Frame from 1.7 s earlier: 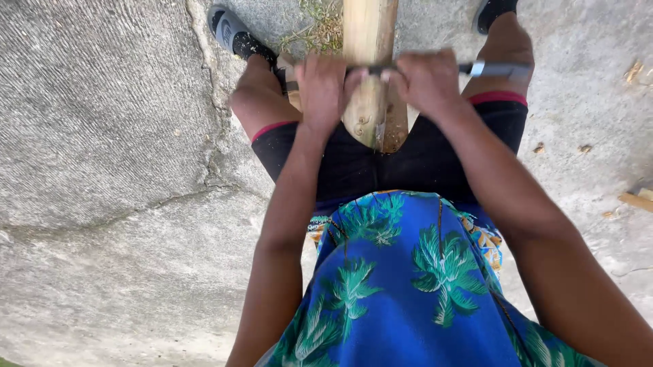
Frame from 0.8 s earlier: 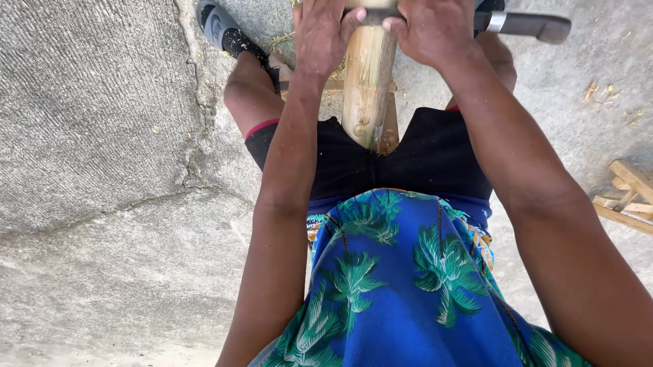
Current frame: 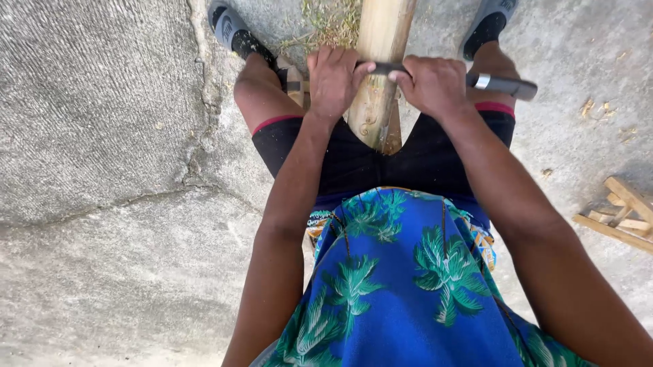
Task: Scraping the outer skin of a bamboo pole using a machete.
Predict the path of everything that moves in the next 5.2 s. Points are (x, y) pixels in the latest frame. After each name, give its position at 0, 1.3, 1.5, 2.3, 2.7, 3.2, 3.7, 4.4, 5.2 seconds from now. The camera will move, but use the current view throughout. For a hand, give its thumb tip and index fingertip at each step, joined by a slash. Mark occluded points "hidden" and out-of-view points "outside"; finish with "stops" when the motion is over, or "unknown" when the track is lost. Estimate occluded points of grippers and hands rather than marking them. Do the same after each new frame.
machete with dark handle: (410, 72) (414, 84) (403, 77) outside (373, 47) outside outside outside (383, 29)
thick bamboo pole: (380, 61) (380, 61) (380, 61) (389, 24) (393, 18) (392, 2) outside (377, 10) (375, 55)
left hand: (375, 65)/(355, 63) (379, 80)/(359, 77) (370, 68)/(349, 48) (406, 87)/(353, 53) (406, 88)/(354, 54) (406, 85)/(354, 52) (410, 79)/(362, 43) (384, 100)/(365, 66) (347, 51)/outside
right hand: (390, 75)/(411, 76) (433, 100)/(448, 70) (452, 104)/(465, 94) (439, 21)/(453, 19) (442, 32)/(442, 25) (432, 19)/(441, 17) (422, 20)/(416, 33) (402, 38)/(401, 48) (429, 64)/(435, 55)

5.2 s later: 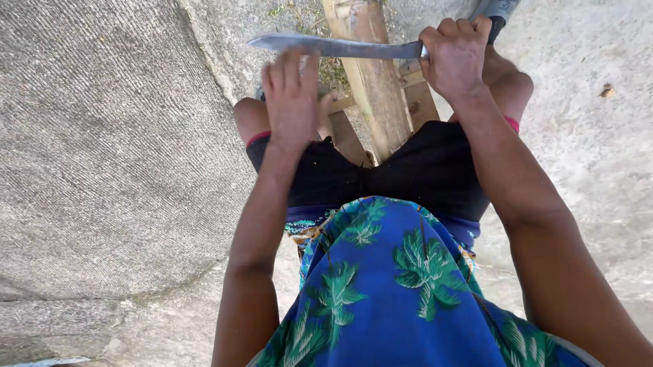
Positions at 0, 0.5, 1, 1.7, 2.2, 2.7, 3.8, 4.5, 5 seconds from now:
machete with dark handle: (367, 50) (380, 78) (387, 78) (395, 102) (377, 56) (389, 92) (374, 16) (391, 95) (373, 22)
left hand: (338, 93)/(316, 57) (335, 99)/(320, 95) (339, 96)/(323, 94) (347, 116)/(333, 116) (325, 82)/(312, 79) (340, 102)/(325, 110) (302, 35)/(294, 32) (336, 104)/(325, 108) (312, 39)/(301, 33)
right hand: (428, 59)/(429, 49) (426, 53)/(442, 56) (428, 53)/(444, 56) (437, 67)/(455, 80) (434, 34)/(439, 35) (443, 65)/(453, 73) outside (436, 70)/(449, 75) (434, 6)/(442, 1)

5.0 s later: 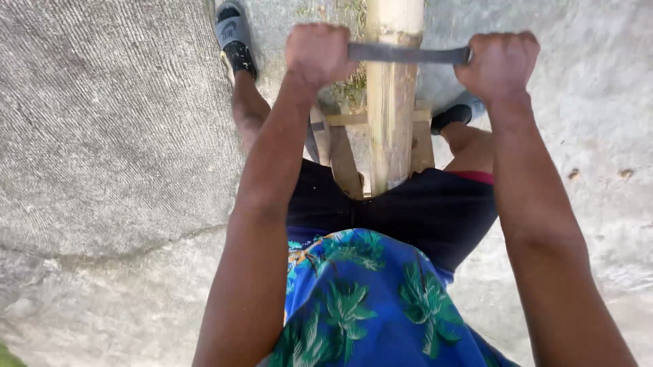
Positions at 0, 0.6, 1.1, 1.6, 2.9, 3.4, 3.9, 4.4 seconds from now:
machete with dark handle: (412, 55) (405, 35) (411, 131) (410, 50) (409, 46) (408, 141) (411, 45) (408, 147)
left hand: (350, 52)/(339, 43) (343, 33)/(330, 28) (360, 123)/(344, 128) (348, 60)/(340, 53) (350, 66)/(344, 52) (354, 138)/(346, 136) (346, 47)/(335, 46) (354, 136)/(345, 135)
right hand: (472, 59)/(481, 58) (468, 36)/(473, 33) (468, 126)/(472, 130) (477, 54)/(479, 52) unknown

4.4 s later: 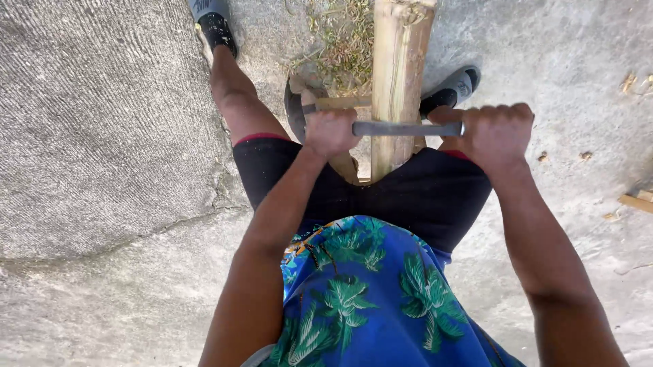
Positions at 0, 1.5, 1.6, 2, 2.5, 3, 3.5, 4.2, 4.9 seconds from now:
machete with dark handle: (414, 129) (422, 12) (422, 11) (415, 119) (415, 20) (423, 69) (415, 109) (417, 78) (425, 82)
left hand: (357, 119)/(346, 118) (353, 23)/(342, 12) (353, 22)/(342, 14) (364, 114)/(349, 111) (348, 24)/(338, 11) (365, 69)/(345, 67) (359, 100)/(345, 100) (351, 74)/(341, 77) (363, 81)/(350, 78)
right hand: (472, 117)/(480, 130) (484, 27)/(492, 18) unknown

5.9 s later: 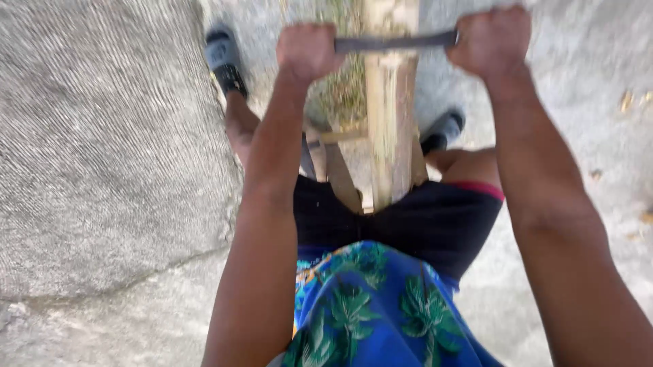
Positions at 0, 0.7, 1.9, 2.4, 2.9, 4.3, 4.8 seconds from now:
machete with dark handle: (402, 43) (403, 44) (403, 48) (413, 147) (417, 53) (409, 94) (405, 128)
left hand: (340, 51)/(329, 38) (340, 43)/(326, 49) (343, 60)/(329, 59) (366, 144)/(351, 146) (346, 89)/(339, 82) (352, 85)/(342, 84) (347, 118)/(343, 116)
right hand: (459, 42)/(469, 34) (463, 31)/(474, 29) (458, 51)/(461, 48) (456, 146)/(463, 146) unknown

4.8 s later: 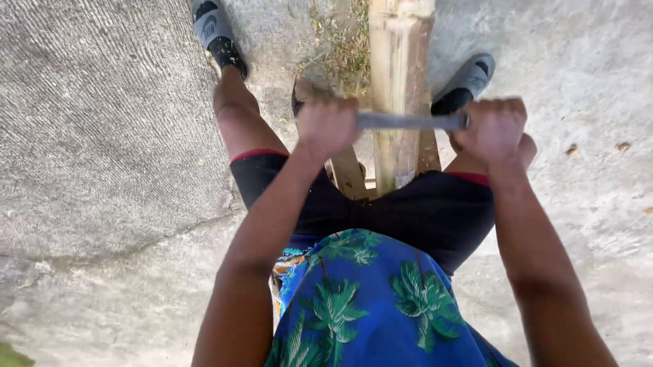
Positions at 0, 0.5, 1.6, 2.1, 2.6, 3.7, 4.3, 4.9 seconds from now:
machete with dark handle: (412, 121) (417, 19) (420, 137) (428, 96) (426, 86) (427, 45) (427, 29) (424, 92)
left hand: (348, 111)/(344, 109) (347, 21)/(339, 7) (360, 131)/(350, 131) (365, 90)/(348, 94) (360, 82)/(346, 89) (350, 50)/(342, 44) (355, 33)/(346, 18) (367, 88)/(347, 84)
right hand: (459, 111)/(472, 116) (481, 28)/(484, 30) (476, 127)/(493, 147) (509, 92)/(510, 108) (512, 77)/(512, 82) (507, 43)/(508, 55) (494, 32)/(507, 31) (492, 93)/(494, 104)

